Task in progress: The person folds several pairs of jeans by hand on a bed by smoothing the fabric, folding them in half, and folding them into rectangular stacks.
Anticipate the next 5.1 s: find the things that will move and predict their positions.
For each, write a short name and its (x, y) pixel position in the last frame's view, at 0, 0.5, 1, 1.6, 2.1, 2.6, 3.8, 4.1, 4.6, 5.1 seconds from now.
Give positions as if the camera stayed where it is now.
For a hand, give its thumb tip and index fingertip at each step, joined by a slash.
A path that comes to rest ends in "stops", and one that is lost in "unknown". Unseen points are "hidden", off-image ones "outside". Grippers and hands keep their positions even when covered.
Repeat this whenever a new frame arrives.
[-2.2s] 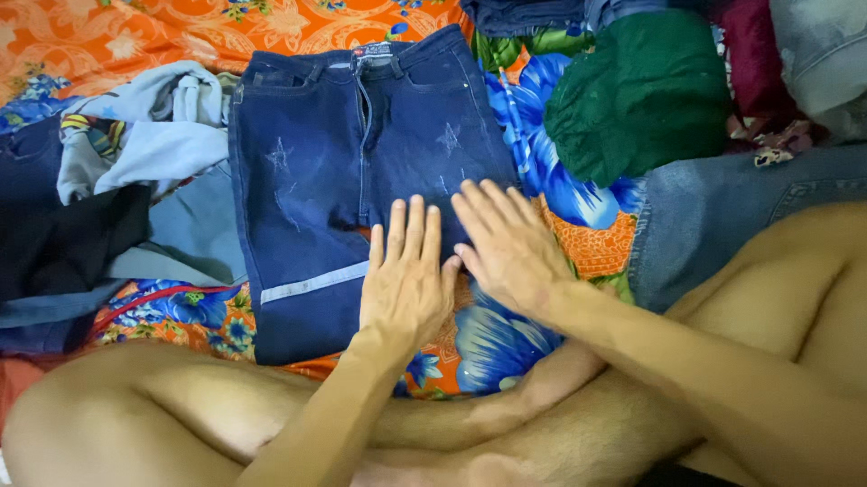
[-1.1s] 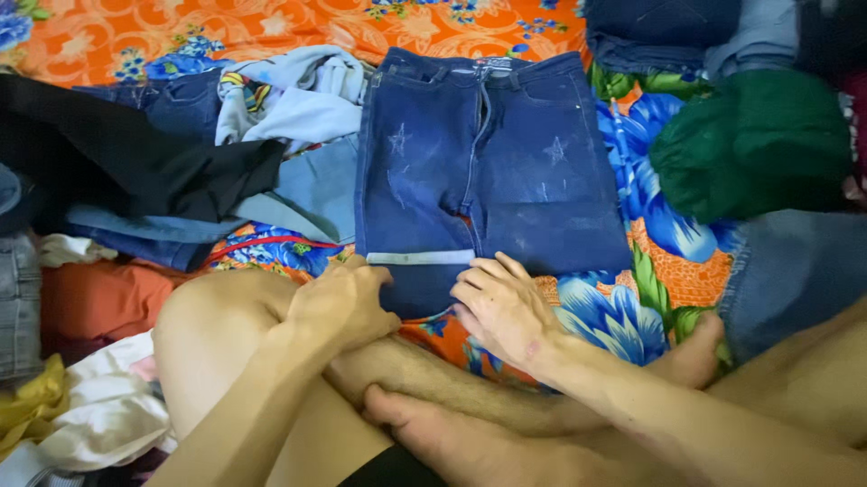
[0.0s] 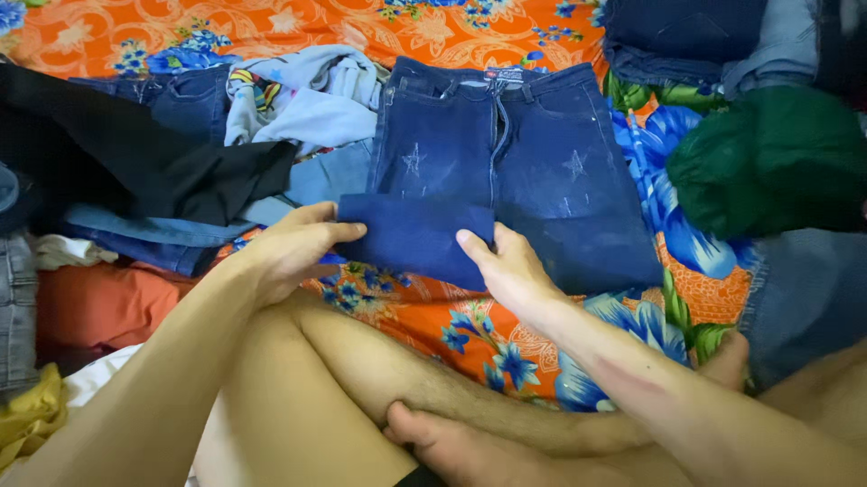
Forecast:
dark blue jeans with star designs: (499, 179) (498, 177) (499, 178) (501, 177) (503, 176) (504, 183) (481, 162) (484, 160) (490, 155) (495, 163)
left hand: (375, 230)/(368, 228) (380, 241)/(361, 245) (377, 247)/(344, 247) (433, 271)/(425, 228) (436, 271)/(425, 233) (517, 320)/(543, 262) (504, 187)/(488, 205) (517, 179)/(494, 194) (525, 174)/(494, 143) (565, 230)/(549, 180)
right hand: (460, 238)/(470, 254) (469, 241)/(482, 250) (468, 244)/(482, 249) (440, 278)/(441, 237) (438, 291)/(443, 245) (639, 306)/(607, 252) (618, 170)/(618, 178) (621, 169)/(625, 174) (616, 170)/(644, 128) (560, 199)/(571, 161)

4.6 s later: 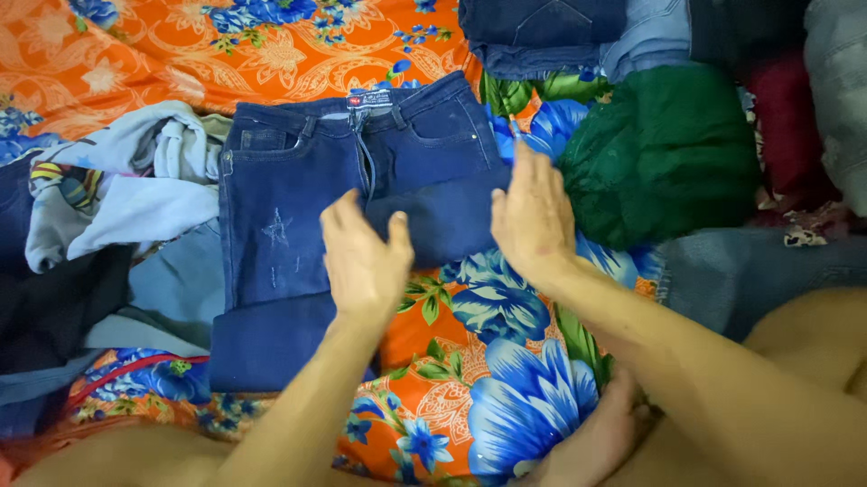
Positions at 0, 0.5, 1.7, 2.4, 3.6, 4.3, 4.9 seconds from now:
dark blue jeans with star designs: (356, 214) (368, 217) (366, 223) (363, 192) (359, 258) (430, 230) (436, 218)
left hand: (398, 229)/(356, 201) (458, 277)/(435, 220) (252, 373)/(262, 346) (238, 260)/(229, 253) (222, 328)/(203, 356) (486, 324)/(494, 260) (469, 331)/(468, 255)
right hand: (499, 200)/(518, 149) (448, 241)/(453, 194) (381, 387)/(350, 332) (345, 235)/(374, 218) (361, 334)/(357, 324) (555, 237)/(515, 274) (510, 257)/(516, 244)

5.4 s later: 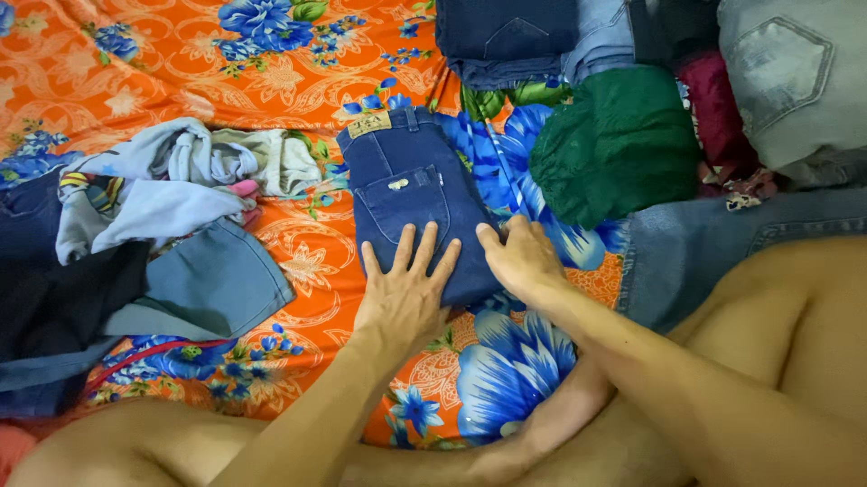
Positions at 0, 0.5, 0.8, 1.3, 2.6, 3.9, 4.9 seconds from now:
dark blue jeans with star designs: (417, 207) (415, 205) (420, 208) (437, 246) (431, 318) (444, 367) (458, 334)
left hand: (446, 318)/(459, 250) (468, 326)/(455, 248) (458, 337)/(452, 249) (409, 386)/(395, 303) (382, 369)/(380, 338) (376, 424)/(381, 377) (413, 294)/(389, 308)
right hand: (483, 233)/(505, 243) (474, 233)/(512, 236) (470, 237)/(507, 252) (494, 265)/(505, 267) (499, 361)/(473, 310) (515, 317)/(517, 322) (585, 309)/(627, 329)

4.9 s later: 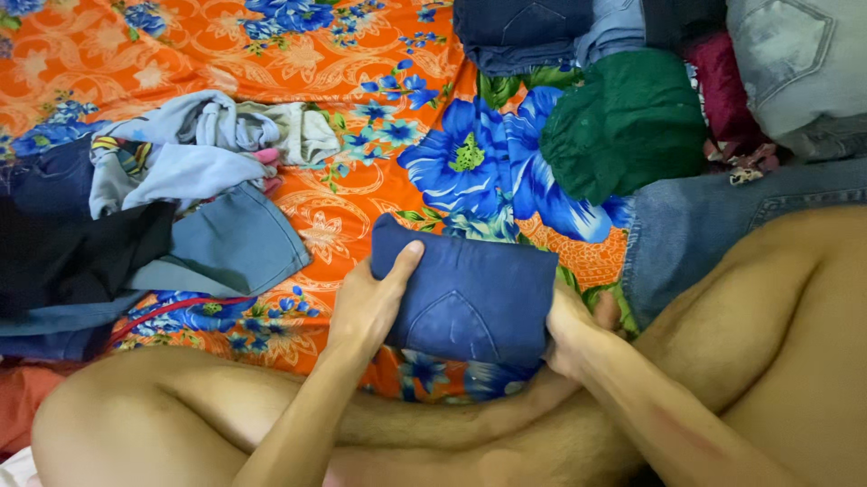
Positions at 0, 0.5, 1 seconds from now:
left hand: (427, 252)/(402, 271) (424, 247)/(376, 243) (459, 280)/(447, 246)
right hand: (590, 270)/(630, 297) (484, 245)/(489, 211) (470, 280)/(470, 248)

